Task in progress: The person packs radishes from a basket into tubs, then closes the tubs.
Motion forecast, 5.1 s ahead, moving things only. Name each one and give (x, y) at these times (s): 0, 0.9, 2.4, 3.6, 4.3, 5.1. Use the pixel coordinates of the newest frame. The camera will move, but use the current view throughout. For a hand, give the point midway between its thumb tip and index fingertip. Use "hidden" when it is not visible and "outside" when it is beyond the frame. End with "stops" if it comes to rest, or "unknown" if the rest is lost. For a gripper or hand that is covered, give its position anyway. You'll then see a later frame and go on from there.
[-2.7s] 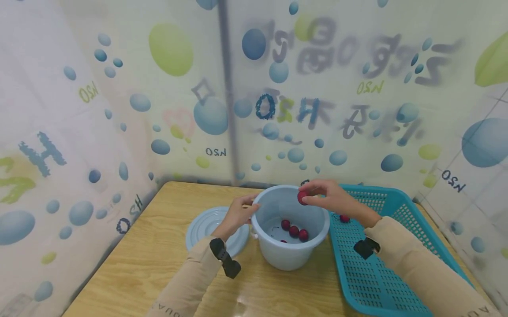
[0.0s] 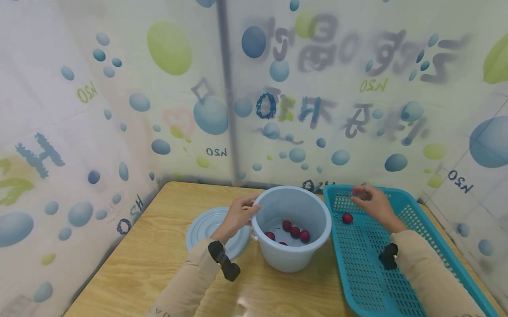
small red radish: (348, 218) (348, 218) (349, 219) (359, 200) (347, 195) (314, 196)
right hand: (347, 194) (349, 213) (346, 219) (355, 199) (343, 193) (308, 195)

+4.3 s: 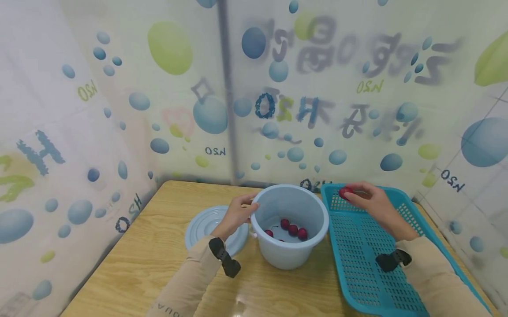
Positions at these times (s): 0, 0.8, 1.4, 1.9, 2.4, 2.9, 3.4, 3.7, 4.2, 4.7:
small red radish: (344, 193) (312, 193) (299, 201) (296, 207) (284, 231) stops
left hand: (255, 198) (255, 199) (255, 199) (256, 199) (255, 199) (255, 198) (238, 195) (218, 200) (200, 207) (190, 217)
right hand: (341, 191) (306, 193) (292, 201) (292, 203) (295, 201) (296, 201) (291, 197) (279, 194) (239, 199) (213, 213)

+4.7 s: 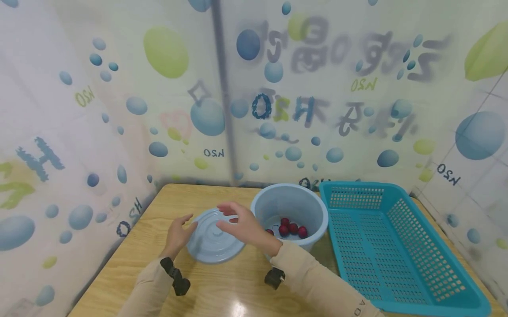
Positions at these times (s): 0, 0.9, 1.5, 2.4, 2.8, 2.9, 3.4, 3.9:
left hand: (190, 219) (186, 228) (185, 230) stops
right hand: (213, 214) (223, 223) (235, 220) (241, 223) stops

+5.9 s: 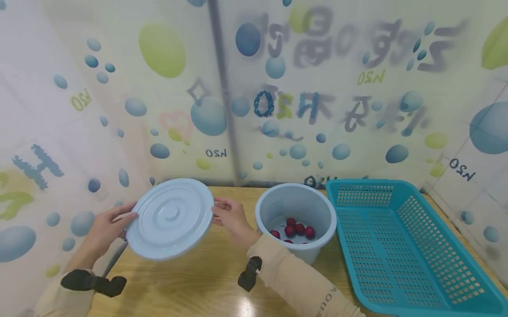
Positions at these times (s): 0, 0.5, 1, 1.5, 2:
round light blue tub lid: (171, 217) (210, 201) (259, 198) (289, 208) hidden
left hand: (133, 207) (172, 193) (220, 190) (249, 199) unknown
right hand: (209, 203) (245, 185) (293, 182) (321, 193) unknown

